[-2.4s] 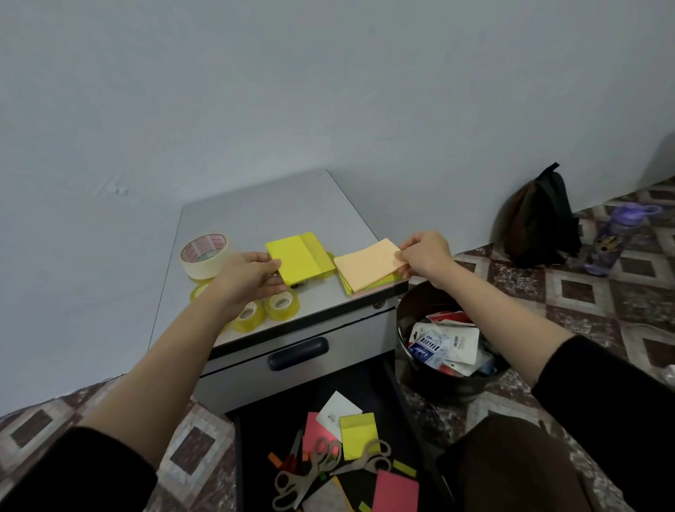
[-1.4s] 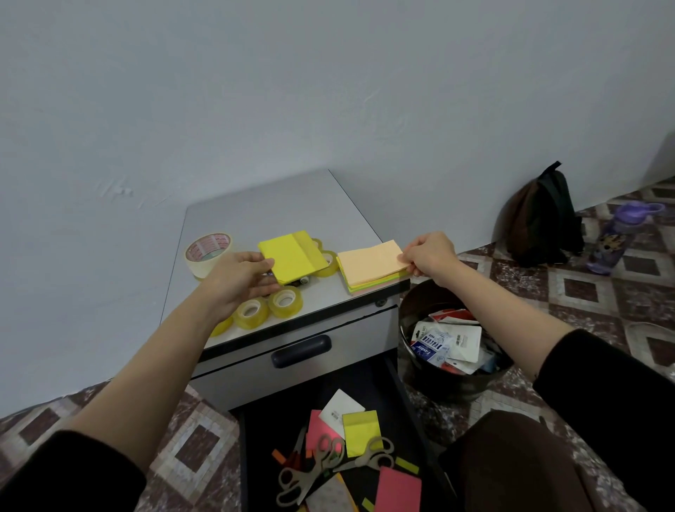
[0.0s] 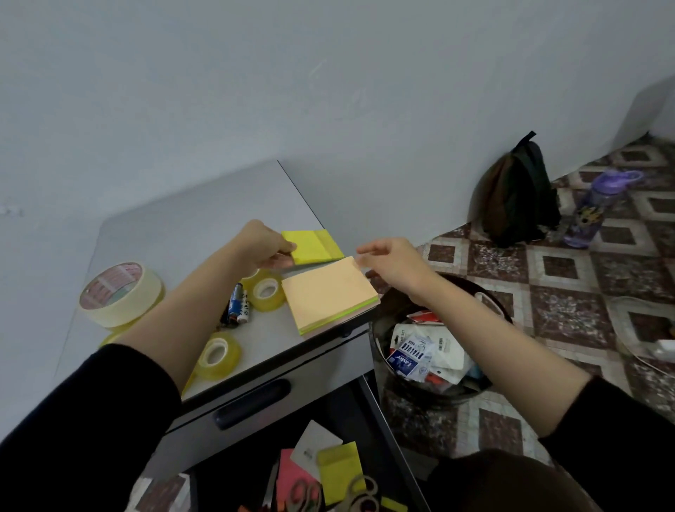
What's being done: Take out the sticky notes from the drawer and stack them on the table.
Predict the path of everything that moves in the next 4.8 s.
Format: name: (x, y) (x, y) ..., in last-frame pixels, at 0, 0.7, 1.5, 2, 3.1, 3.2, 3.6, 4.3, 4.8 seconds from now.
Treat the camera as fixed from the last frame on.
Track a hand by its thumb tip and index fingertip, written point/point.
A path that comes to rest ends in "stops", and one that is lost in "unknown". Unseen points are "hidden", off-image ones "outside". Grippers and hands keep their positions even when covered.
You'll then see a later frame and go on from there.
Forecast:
yellow sticky note pad: (311, 247) (311, 254) (307, 260) stops
pink sticky note pad: outside outside outside outside outside outside outside outside (299, 481)
left hand: (294, 248)/(291, 246) (289, 257)/(282, 237) (260, 494)/(267, 483) outside outside outside outside outside outside
right hand: (355, 257)/(354, 251) (351, 268)/(350, 259) (343, 429)/(336, 439) outside outside/(345, 493) outside/(362, 468) outside outside (320, 482)/(314, 436)

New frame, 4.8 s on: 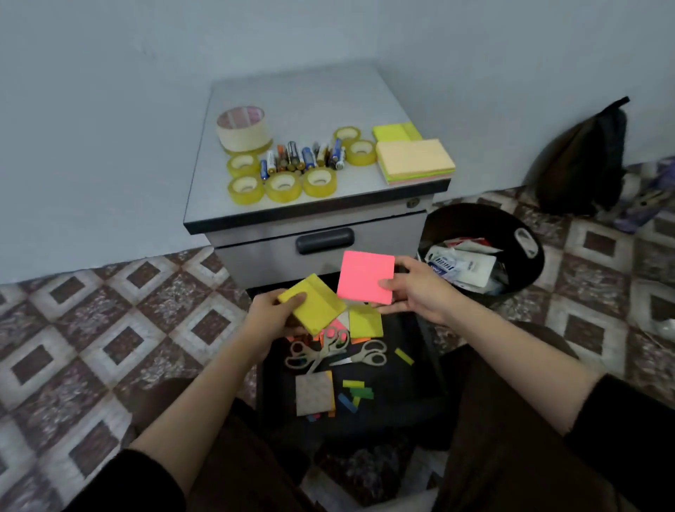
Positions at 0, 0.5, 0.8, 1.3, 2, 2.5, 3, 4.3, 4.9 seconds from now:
yellow sticky note pad: (312, 303) (345, 165) (378, 103) (408, 99) (395, 115) (395, 115) hidden hidden hidden
pink sticky note pad: (366, 277) (422, 153) (451, 81) (442, 88) (429, 105) (405, 126) (396, 132) stops
left hand: (303, 294)/(302, 295) (315, 171)/(319, 152) (343, 110)/(341, 101) (379, 106)/(381, 103) (373, 112)/(373, 113) (386, 180)/(391, 157) (377, 195)/(377, 179) (329, 291)/(338, 281) (303, 359)/(306, 353)
right hand: (378, 285)/(376, 263) (437, 165)/(443, 124) (469, 97)/(475, 66) (460, 97)/(464, 76) (450, 106)/(449, 94) (426, 120)/(422, 108) (417, 129)/(409, 119) (373, 252)/(370, 256) (372, 335)/(370, 339)

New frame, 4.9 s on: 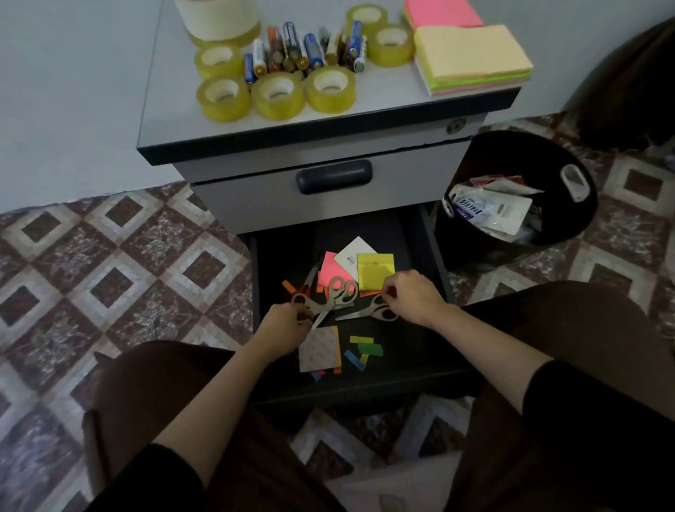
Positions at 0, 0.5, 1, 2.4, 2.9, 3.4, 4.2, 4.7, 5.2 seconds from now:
pink sticky note pad with patterned backing: (320, 348) (327, 341) (338, 336) (325, 315) (356, 199) outside (446, 0) (422, 13) (418, 7)
lime green sticky note pad: (376, 271) (376, 271) (370, 276) (408, 264) (465, 203) (527, 30) outside outside (447, 14)
left hand: (307, 318)/(310, 310) (336, 344)/(309, 340) (349, 354)/(322, 337) (307, 301)/(318, 305) (328, 187)/(333, 190) outside (416, 8)/(412, 7) outside outside
right hand: (387, 292)/(384, 296) (389, 286)/(379, 259) (382, 291)/(362, 258) (404, 259)/(403, 245) (463, 190)/(482, 178) (569, 36)/(589, 17) outside outside (460, 2)/outside

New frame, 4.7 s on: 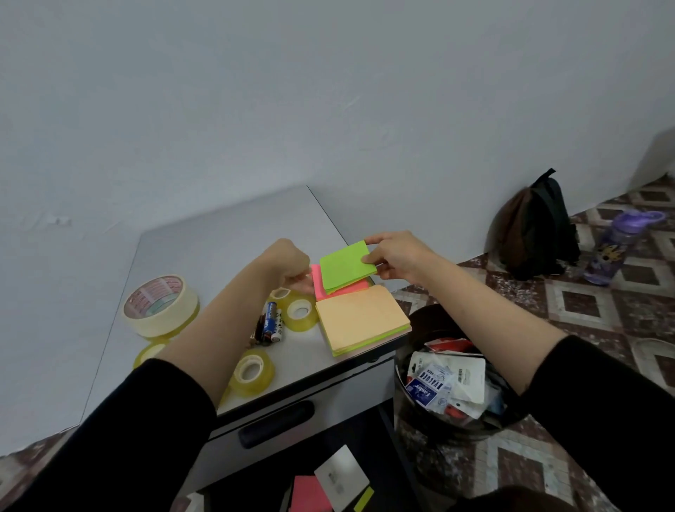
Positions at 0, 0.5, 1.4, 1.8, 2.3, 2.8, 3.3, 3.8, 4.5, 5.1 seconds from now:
pink sticky note pad: (309, 494) (309, 494) (309, 494) (309, 494) (309, 494) (311, 494) (315, 507) outside outside outside
white note pad: (342, 476) (342, 476) (342, 476) (342, 476) (342, 476) (333, 482) (346, 495) outside outside outside
left hand: (298, 270)/(306, 274) (311, 271)/(315, 274) (313, 279)/(315, 276) (305, 462)/(305, 476) outside outside/(291, 502) outside outside outside outside
right hand: (367, 264)/(360, 249) (348, 268)/(358, 255) (360, 267)/(363, 271) (338, 430)/(342, 448) (355, 510)/outside (344, 483)/(325, 446) outside/(345, 461) outside (363, 511)/outside outside

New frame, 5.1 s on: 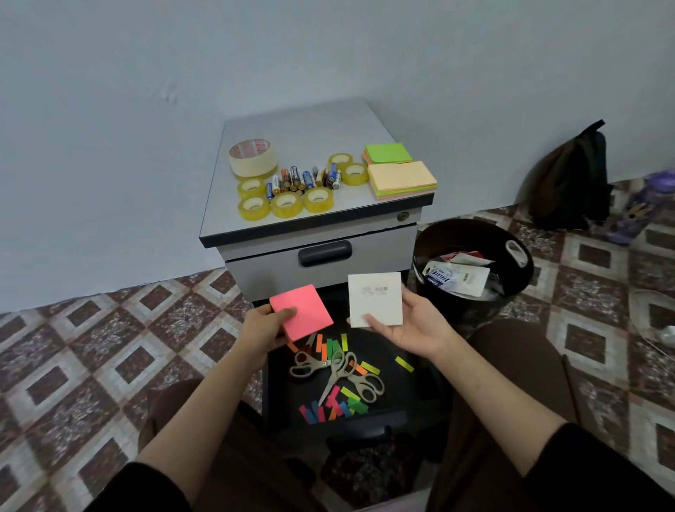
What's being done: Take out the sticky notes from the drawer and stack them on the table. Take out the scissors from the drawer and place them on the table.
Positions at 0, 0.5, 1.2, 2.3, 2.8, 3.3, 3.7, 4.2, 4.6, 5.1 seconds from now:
pink sticky note pad: (302, 311) (323, 256) (378, 130) (367, 155) stops
white note pad: (376, 299) (391, 257) (438, 153) (389, 154) (388, 146) stops
cream-handled scissors: (312, 364) (312, 364) (312, 364) (312, 364) (312, 364) (312, 364) (312, 364) (315, 365) (316, 359) (316, 333)
cream-handled scissors: (362, 383) (362, 383) (362, 383) (362, 383) (362, 383) (362, 383) (362, 383) (361, 389) (365, 384) (361, 326)
left hand: (294, 310)/(292, 306) (307, 262)/(314, 254) (357, 139)/(360, 130) (360, 154)/(360, 153) (357, 159)/(359, 159) (314, 317)/(320, 320) (307, 367)/(297, 360) (297, 375)/(307, 344) (303, 376)/(301, 350) (314, 352)/(302, 329)
right hand: (391, 286)/(366, 287) (400, 255)/(397, 232) (453, 156)/(447, 149) (405, 147)/(406, 149) (406, 140)/(406, 148) (365, 293)/(365, 295) (361, 367)/(368, 362) (360, 396)/(361, 364) (363, 394)/(370, 366) (355, 347)/(366, 322)

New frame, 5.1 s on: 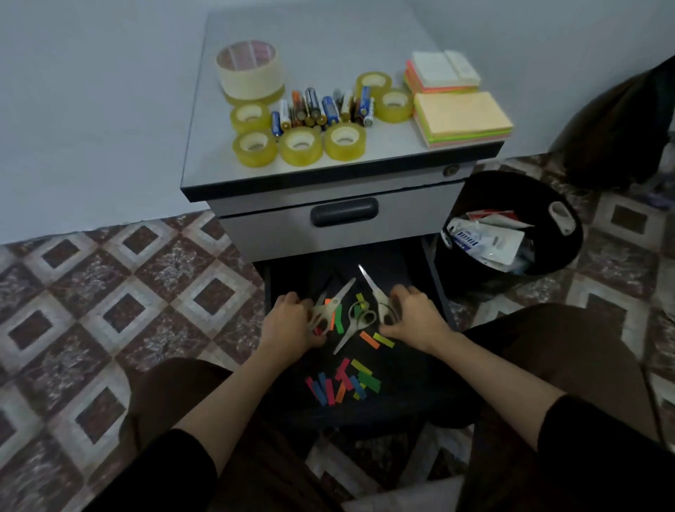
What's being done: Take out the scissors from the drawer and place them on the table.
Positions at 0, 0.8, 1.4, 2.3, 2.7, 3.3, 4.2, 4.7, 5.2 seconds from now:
cream-handled scissors: (329, 307) (318, 106) (339, 16) (341, 81) (336, 79) (336, 79) (336, 79) (336, 79) hidden
cream-handled scissors: (380, 298) (414, 54) (426, 2) (408, 10) (328, 21) (296, 77) (296, 83) (296, 83) hidden
left hand: (328, 329)/(313, 300) (331, 142)/(290, 144) (348, 43)/(314, 37) (354, 68)/(322, 73) (263, 16)/(256, 16) (217, 96)/(227, 119) (239, 215)/(240, 202) (305, 321)/(308, 319) (321, 337)/(294, 313)
right hand: (376, 327)/(389, 296) (394, 86)/(406, 76) (413, 28)/(422, 37) (393, 31)/(405, 32) (311, 25)/(336, 44) (280, 64)/(309, 67) (339, 211)/(342, 220) (372, 314)/(367, 313) (361, 324)/(344, 298)

